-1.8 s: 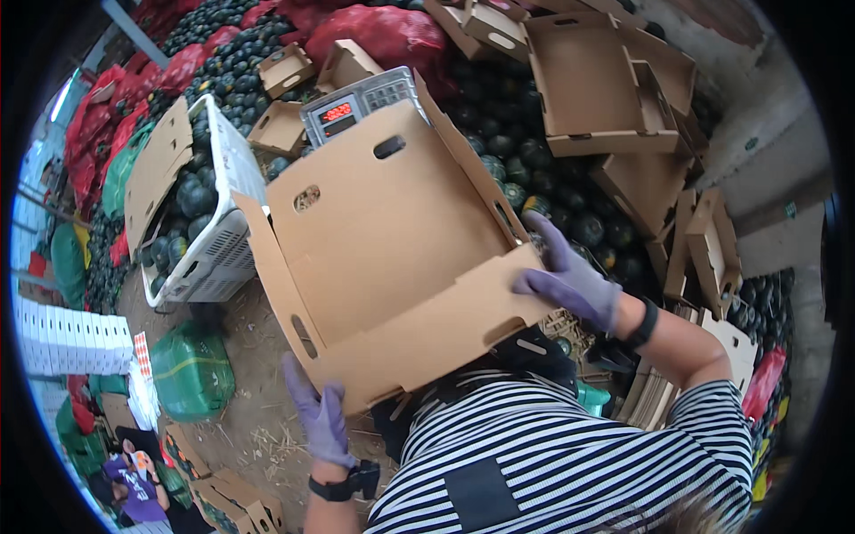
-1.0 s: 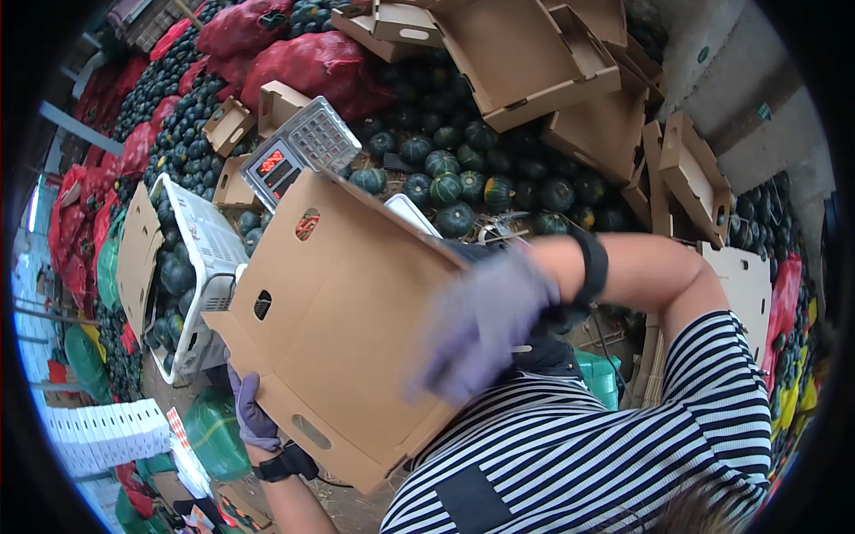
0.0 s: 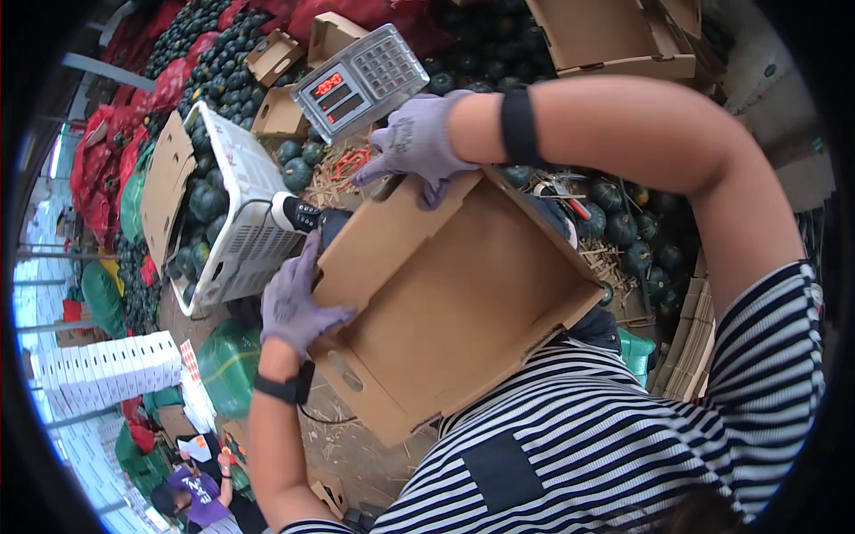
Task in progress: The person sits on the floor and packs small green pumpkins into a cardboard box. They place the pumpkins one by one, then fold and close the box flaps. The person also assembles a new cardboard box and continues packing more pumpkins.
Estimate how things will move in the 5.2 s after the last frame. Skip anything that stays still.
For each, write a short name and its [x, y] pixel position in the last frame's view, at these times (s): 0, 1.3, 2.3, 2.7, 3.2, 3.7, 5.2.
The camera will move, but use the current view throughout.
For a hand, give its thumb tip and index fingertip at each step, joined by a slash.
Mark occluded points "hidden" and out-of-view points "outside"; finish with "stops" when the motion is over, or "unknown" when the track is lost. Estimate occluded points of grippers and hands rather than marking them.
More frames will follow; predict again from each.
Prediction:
cardboard box with handle slots: [448, 300] [416, 250] [435, 245] [436, 237] [436, 237] [439, 193] [439, 193]
dark green pumpkin: hidden [427, 125] [678, 103] [796, 134] hidden hidden hidden
green pumpkin with an orange spot: hidden [472, 84] [472, 84] [472, 84] [472, 84] [436, 107] [431, 170]
ribbed green pumpkin: hidden [501, 111] [501, 111] [501, 111] [501, 111] [501, 111] [472, 154]
left hand: [349, 313]/[312, 235] [331, 252]/[328, 241] [365, 221]/[365, 214] [367, 214]/[363, 209] [368, 227]/[358, 215] [416, 131]/[418, 133] [445, 160]/[437, 159]
right hand: [431, 204]/[357, 181] [466, 186]/[475, 160] [419, 124]/[421, 107] [791, 130]/[790, 106] [490, 88]/[480, 61] [454, 120]/[433, 84] [508, 125]/[502, 118]

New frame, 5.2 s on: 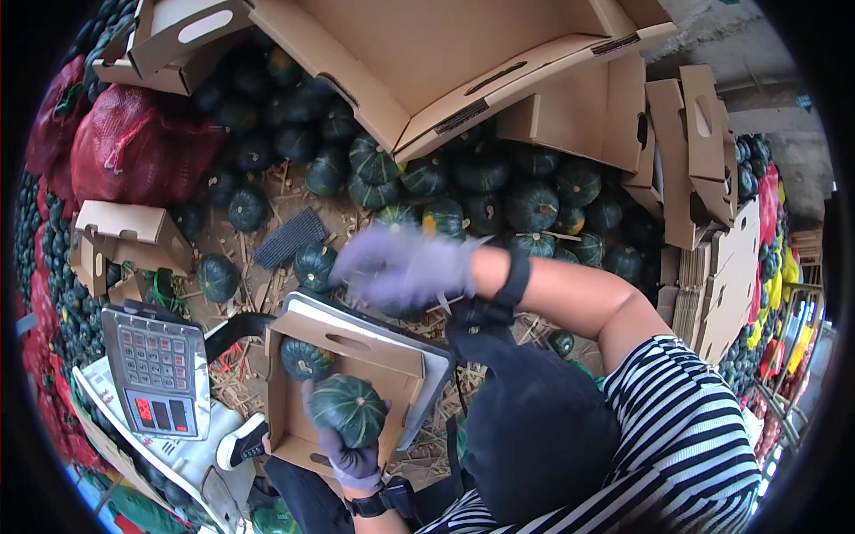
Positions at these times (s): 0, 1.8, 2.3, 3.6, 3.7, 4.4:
ribbed green pumpkin: [347, 410] [380, 387] stops
small green pumpkin with an orange patch: [442, 220] [442, 220] [442, 220] [442, 220] [442, 220] [345, 433]
left hand: [324, 433]/[308, 380] [377, 416]/[345, 395] [368, 455]/[344, 439] [397, 439]/[372, 421] [398, 438]/[373, 420] [327, 454]/[328, 417]
right hand: [360, 300]/[343, 273] [649, 224]/[625, 198] [571, 287]/[570, 268] [471, 239]/[484, 186] [448, 249]/[457, 195] [437, 267]/[424, 229]

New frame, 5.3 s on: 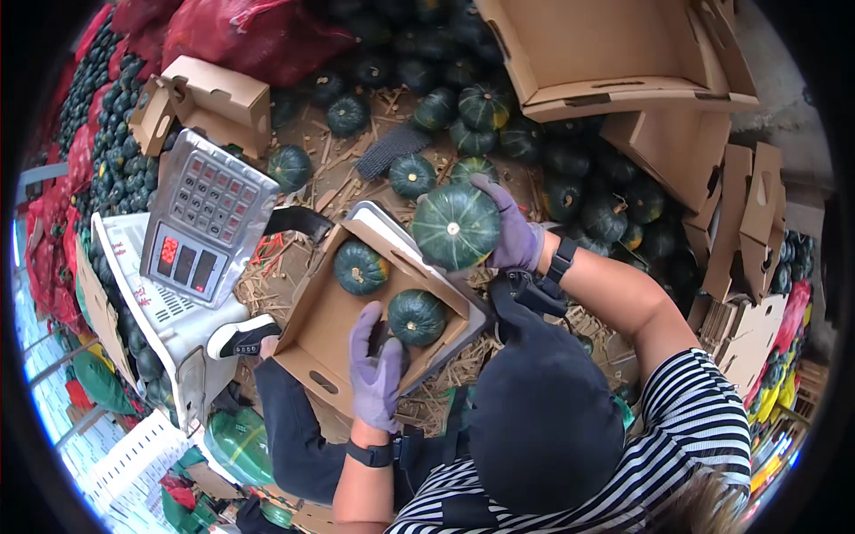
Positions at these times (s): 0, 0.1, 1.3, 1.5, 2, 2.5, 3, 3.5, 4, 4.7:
large dark green pumpkin: hidden hidden hidden hidden hidden hidden [600, 94] [324, 334] [335, 309] [335, 309]
green pumpkin with a yellow patch: [484, 107] [484, 107] [484, 107] [484, 107] [484, 107] [484, 107] [484, 107] [484, 107] [391, 325] [313, 340]
green pumpkin with a pale stem: hidden hidden hidden hidden hidden [482, 237] [454, 236] [454, 236] [454, 236] [494, 193]
open brown cardboard tray: [601, 47] [601, 47] outside outside [624, 27] stops
open brown cardboard tray: [721, 60] [721, 60] [732, 6] hidden [725, 160] stops
left hand: [397, 342]/[377, 311] [403, 342]/[382, 310] [378, 351]/[365, 334] [386, 348]/[373, 329] [375, 346]/[365, 331] [377, 347]/[366, 331] [374, 341]/[363, 321] [301, 339]/[313, 322] [366, 353]/[335, 306] [308, 384]/[272, 382]
right hand: [479, 171]/[430, 200] [471, 171]/[419, 200] [605, 10]/[589, 4] [640, 0]/outside [554, 47]/[552, 32] [593, 59]/[620, 54] [617, 78]/[618, 64] [503, 176]/[493, 137] [449, 302]/[401, 243] [499, 221]/[483, 167]

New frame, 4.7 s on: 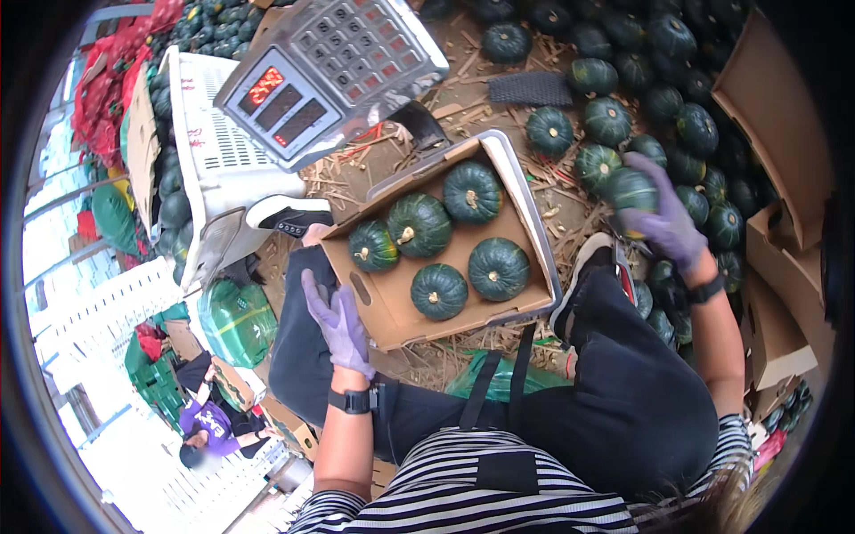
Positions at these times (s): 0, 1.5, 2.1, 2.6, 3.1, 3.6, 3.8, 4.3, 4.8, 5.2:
green pumpkin with a pale stem: [631, 191] [496, 231] [500, 233] [481, 246] [520, 173] [390, 285] [408, 308] [398, 310] stops
red-handled pruning shears: [624, 274] [624, 274] [624, 274] [641, 247] [573, 221] [621, 227] [564, 242] [492, 260] [483, 284] [446, 222]
left hand: [349, 290]/[308, 274] [419, 313]/[403, 273] [492, 219]/[505, 224] [438, 244]/[470, 214] [530, 184]/[472, 160] [365, 281]/[384, 259] [407, 298]/[395, 279] [467, 289]/[431, 259] [451, 281]/[448, 265] [432, 245]/[400, 211]
right hand: [628, 220]/[627, 162] [600, 225]/[605, 223] [621, 261]/[632, 217] [629, 271]/[626, 226] [572, 244]/[575, 185] [619, 243]/[612, 191] [599, 255]/[569, 216] [508, 243]/[482, 236] [510, 292]/[500, 268] [468, 202]/[445, 190]

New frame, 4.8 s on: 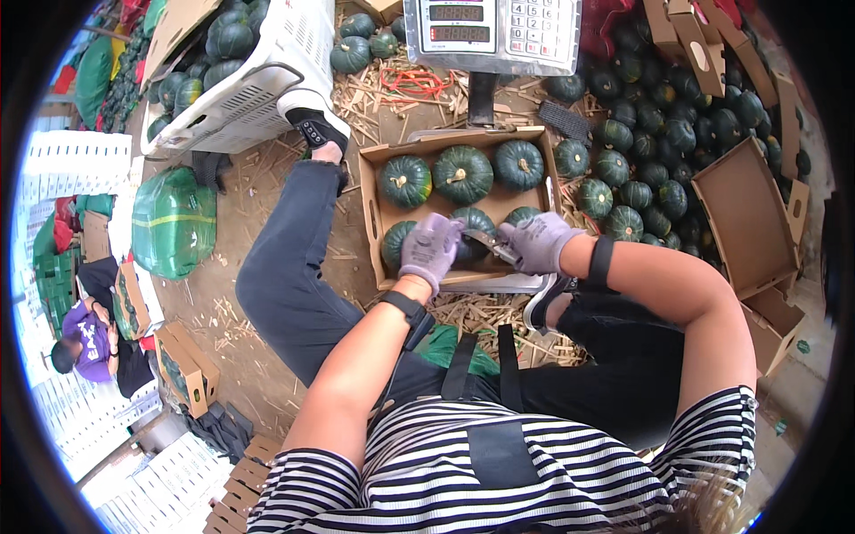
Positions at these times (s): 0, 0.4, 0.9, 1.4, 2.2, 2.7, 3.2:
red-handled pruning shears: [497, 246] [493, 174] [490, 162] [421, 167] [582, 161] [570, 155] [607, 187]
left hand: [452, 242]/[455, 226] [463, 197]/[450, 156] [464, 221]/[460, 212] [412, 198]/[398, 168] [507, 270]/[507, 237] [512, 184]/[511, 155] [507, 281]/[521, 242]
right hand: [517, 260]/[511, 239] [509, 175]/[496, 157] [515, 190]/[502, 164] [453, 172]/[440, 159] [592, 183]/[580, 162] [564, 173]/[555, 158] [584, 210]/[589, 183]

